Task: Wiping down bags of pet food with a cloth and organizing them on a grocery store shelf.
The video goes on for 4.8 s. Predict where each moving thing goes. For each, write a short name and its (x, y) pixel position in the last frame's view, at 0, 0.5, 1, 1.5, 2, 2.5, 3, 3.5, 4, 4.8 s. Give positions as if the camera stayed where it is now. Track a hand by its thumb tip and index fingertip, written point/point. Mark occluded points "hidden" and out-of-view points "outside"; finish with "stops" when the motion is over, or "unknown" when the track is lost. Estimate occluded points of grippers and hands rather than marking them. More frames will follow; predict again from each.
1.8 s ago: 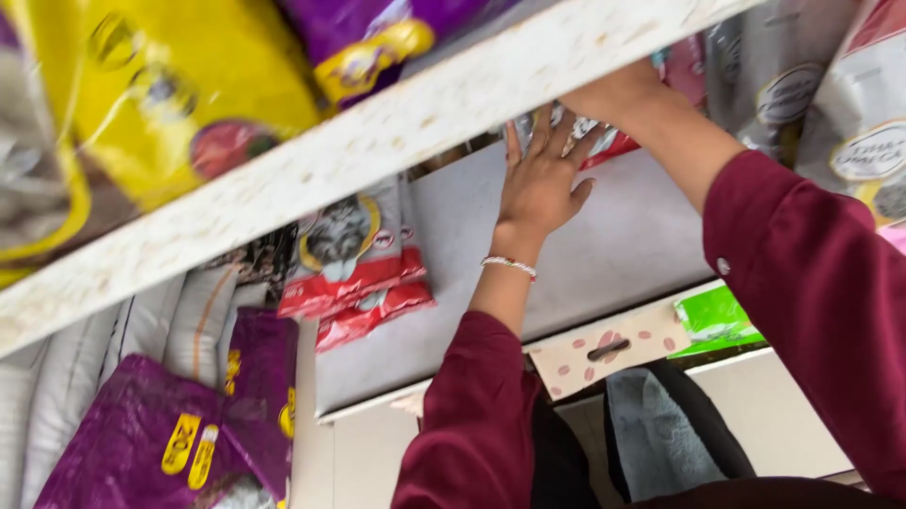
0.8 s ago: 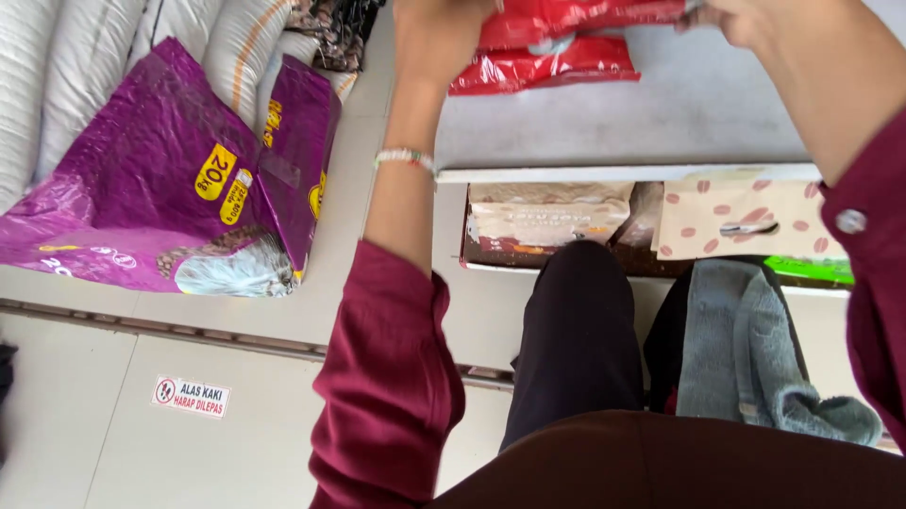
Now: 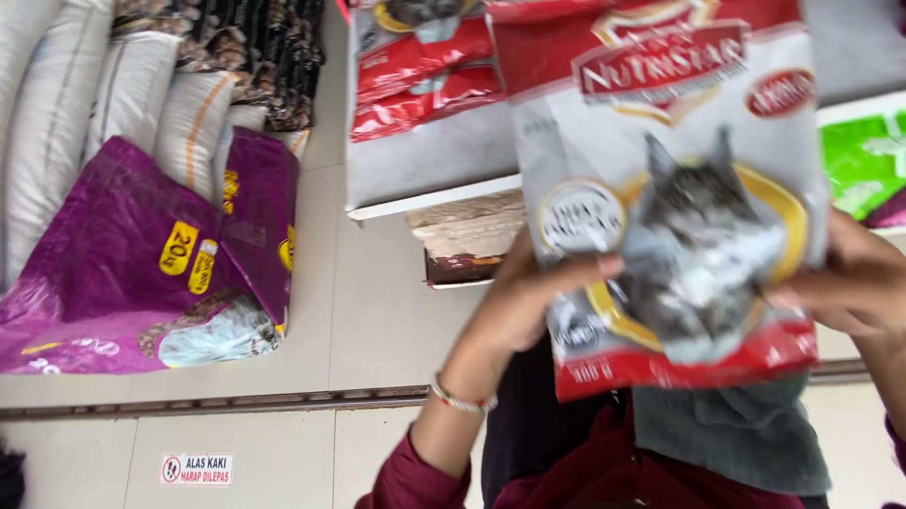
red and silver NutriStar cat food bag: (668, 198) (765, 313) (692, 386) (694, 396) (721, 397) (729, 394) (715, 403) (689, 394) (704, 409) (703, 414)
grey-blue cloth: (729, 431) (842, 415) outside (783, 317) (820, 311) (801, 308) (785, 308) (757, 377) (765, 330) (743, 298)
left hand: (604, 273)/(608, 227) (710, 371)/(707, 319) (658, 389)/(650, 356) (666, 394)/(663, 366) (696, 391)/(687, 358) (707, 393)/(694, 353) (674, 380)/(678, 359) (647, 359)/(661, 343) (657, 365)/(665, 343) (650, 369)/(658, 353)

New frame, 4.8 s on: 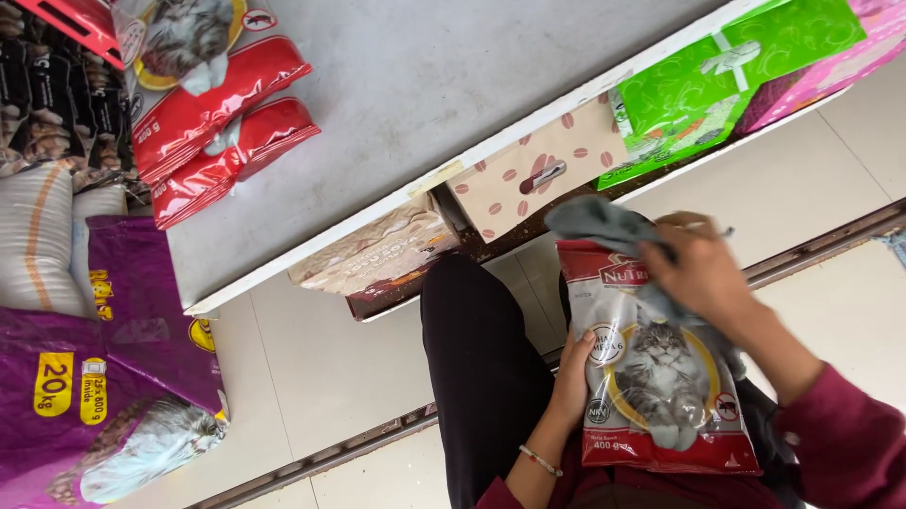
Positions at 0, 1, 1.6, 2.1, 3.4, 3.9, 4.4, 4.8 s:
red and silver NutriStar cat food bag: (654, 356) (626, 322) (624, 316) (648, 336) (634, 322) (626, 314) (622, 325) (621, 316)
grey-blue cloth: (630, 247) (671, 338) (668, 337) (623, 228) (587, 231) (671, 342) (653, 256) (690, 359)
left hand: (590, 335)/(597, 311) (512, 308)/(577, 311) (516, 311)/(582, 310) (547, 306)/(613, 312) (571, 303)/(584, 307) (562, 315)/(591, 316) (544, 308)/(582, 300) (548, 307)/(588, 305)
right hand: (643, 254)/(643, 239) (593, 394)/(571, 368) (591, 389)/(565, 353) (621, 239)/(612, 207) (623, 260)/(610, 226) (630, 386)/(606, 339) (594, 270)/(584, 229) (706, 427)/(655, 400)

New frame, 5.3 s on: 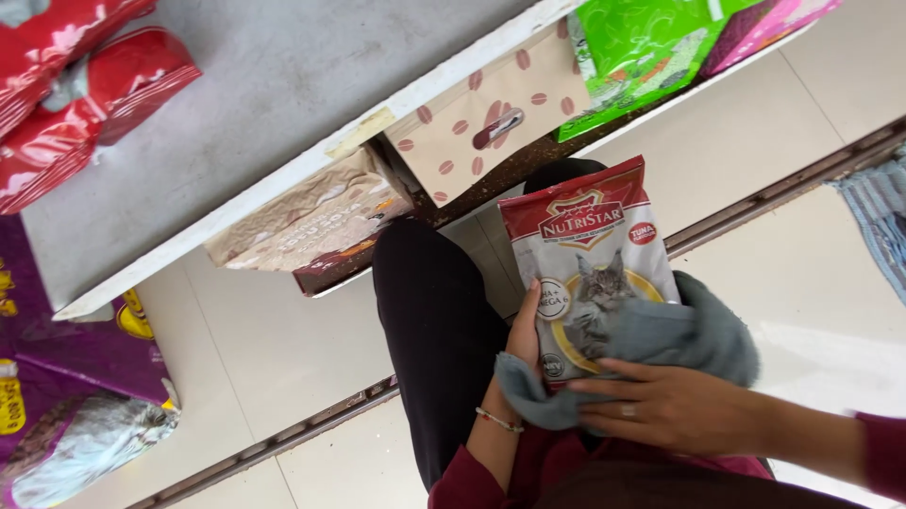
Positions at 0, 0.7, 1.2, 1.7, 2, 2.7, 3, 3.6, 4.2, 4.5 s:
red and silver NutriStar cat food bag: (595, 280) (597, 282) (602, 296) (603, 298) (601, 276) (601, 276) (608, 287) (606, 274) (600, 286) (605, 291)
grey-blue cloth: (651, 346) (640, 358) (599, 240) (608, 198) (633, 296) (655, 315) (575, 210) (659, 302) (639, 275) (625, 222)
left hand: (534, 281)/(569, 273) (576, 309)/(576, 292) (509, 269)/(562, 280) (482, 280)/(558, 277) (488, 286)/(552, 277) (510, 271)/(557, 271) (505, 272)/(562, 273) (513, 274)/(576, 270) (509, 274)/(571, 276) (496, 277)/(566, 274)
right hand: (631, 432)/(584, 416) (666, 394)/(619, 372) (589, 273)/(561, 254) (517, 204)/(500, 188) (575, 352)/(534, 322) (606, 358)/(572, 324) (606, 229)/(583, 191) (628, 329)/(589, 287) (586, 304)/(563, 267) (531, 234)/(508, 208)

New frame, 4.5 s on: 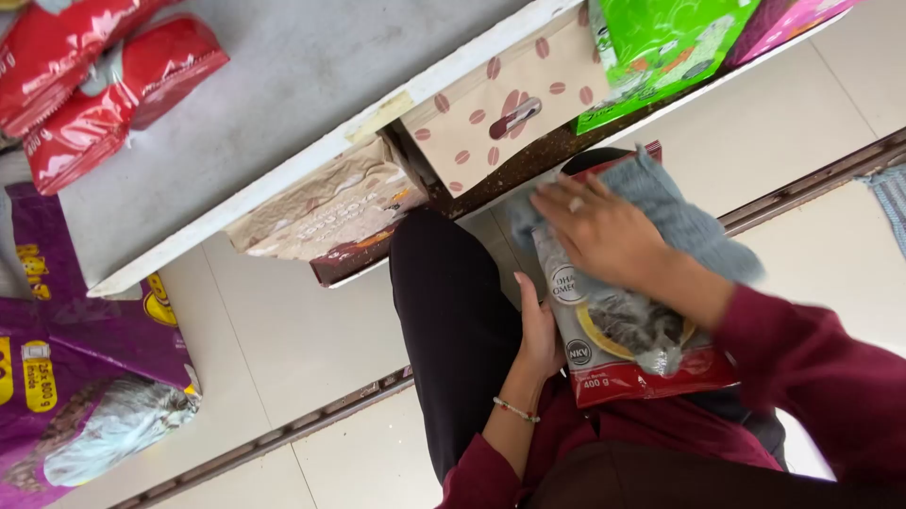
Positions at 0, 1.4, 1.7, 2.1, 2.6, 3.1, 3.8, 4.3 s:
red and silver NutriStar cat food bag: (626, 290) (629, 280) (640, 277) (646, 279) (628, 269) (635, 292) (663, 315) (658, 307)
grey-blue cloth: (651, 219) (692, 227) (729, 283) (625, 260) (659, 289) (661, 211) (669, 233) (682, 293)
left hand: (517, 269)/(587, 271) (537, 270)/(604, 268) (596, 293)/(616, 292) (599, 298)/(607, 289) (539, 264)/(585, 266) (558, 265)/(600, 276) (591, 286)/(597, 264) (571, 274)/(589, 255)
right hand: (555, 226)/(534, 200) (703, 277)/(711, 241) (748, 318)/(744, 279) (630, 260)/(615, 210) (598, 346)/(577, 302) (593, 245)/(585, 209) (628, 220)/(631, 178) (602, 310)/(594, 259)

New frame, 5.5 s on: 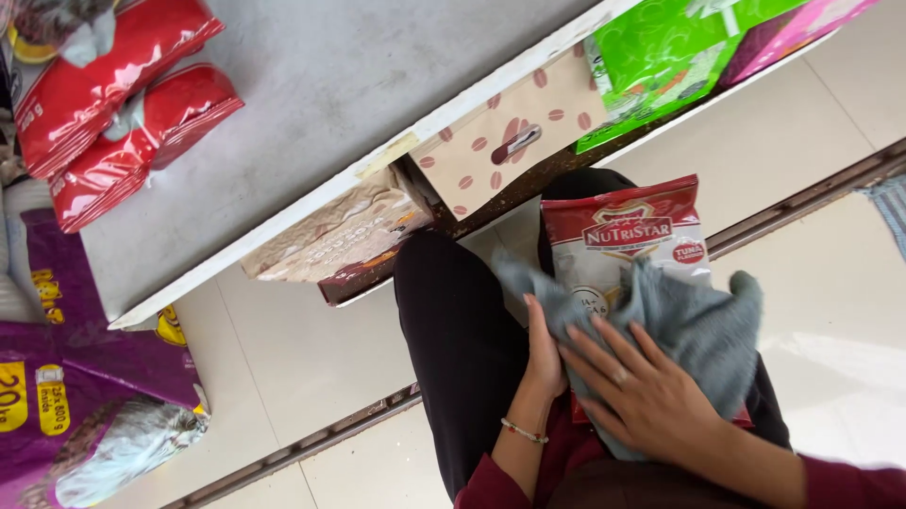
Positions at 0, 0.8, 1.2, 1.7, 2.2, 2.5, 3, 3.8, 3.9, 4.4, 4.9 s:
red and silver NutriStar cat food bag: (634, 294) (613, 302) (626, 307) (612, 291) (606, 288) (623, 291) (610, 293) (614, 299) (622, 302) (628, 296) (618, 293)
grey-blue cloth: (665, 332) (656, 293) (643, 228) (651, 278) (653, 281) (655, 256) (671, 293) (660, 316) (646, 281) (662, 333) (636, 277)
left hand: (524, 293)/(561, 286) (584, 310)/(582, 288) (583, 306)/(581, 287) (577, 299)/(575, 280) (572, 297)/(563, 274) (580, 297)/(577, 275) (579, 299)/(577, 282) (568, 304)/(559, 271) (548, 299)/(562, 269) (509, 302)/(575, 299) (485, 326)/(542, 296)
right hand: (580, 390)/(561, 341) (630, 352)/(639, 284) (607, 232)/(621, 182) (611, 336)/(621, 260) (608, 359)/(614, 288) (597, 291)/(614, 214) (617, 349)/(640, 274) (623, 380)/(627, 295) (601, 316)/(614, 233) (573, 380)/(551, 340) (548, 310)/(530, 278)

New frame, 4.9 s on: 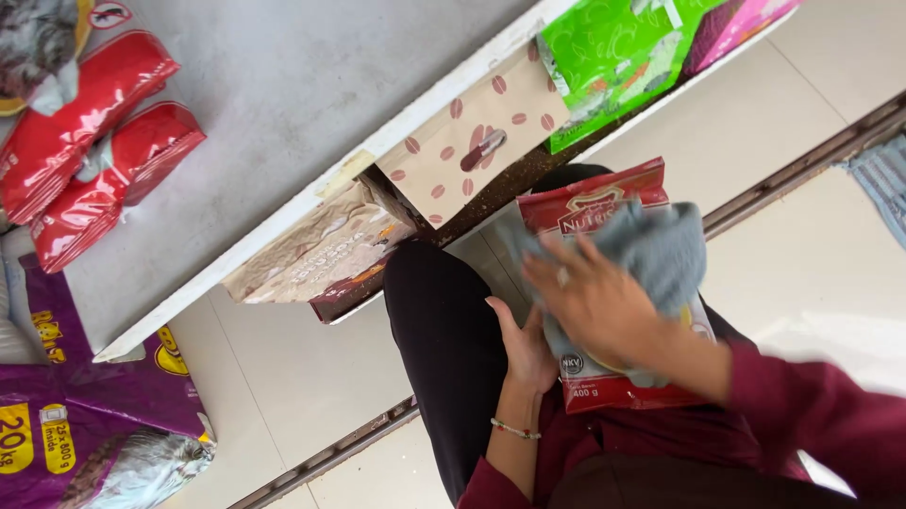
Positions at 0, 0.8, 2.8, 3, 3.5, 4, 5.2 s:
red and silver NutriStar cat food bag: (617, 287) (614, 300) (624, 272) (627, 275) (628, 277) (623, 277) (635, 279)
grey-blue cloth: (630, 269) (665, 278) (783, 278) (624, 194) (671, 285) (734, 280) (590, 187)
left hand: (487, 323)/(543, 293) (569, 297)/(549, 273) (599, 303)/(584, 298) (600, 308)/(584, 303) (601, 312)/(590, 298) (624, 349)/(598, 295) (636, 368)/(607, 287)
right hand: (545, 303)/(526, 273) (641, 297)/(648, 238) (705, 328)/(708, 267) (616, 228)/(627, 170) (722, 335)/(667, 283) (814, 298)/(810, 219) (561, 203)/(571, 167)

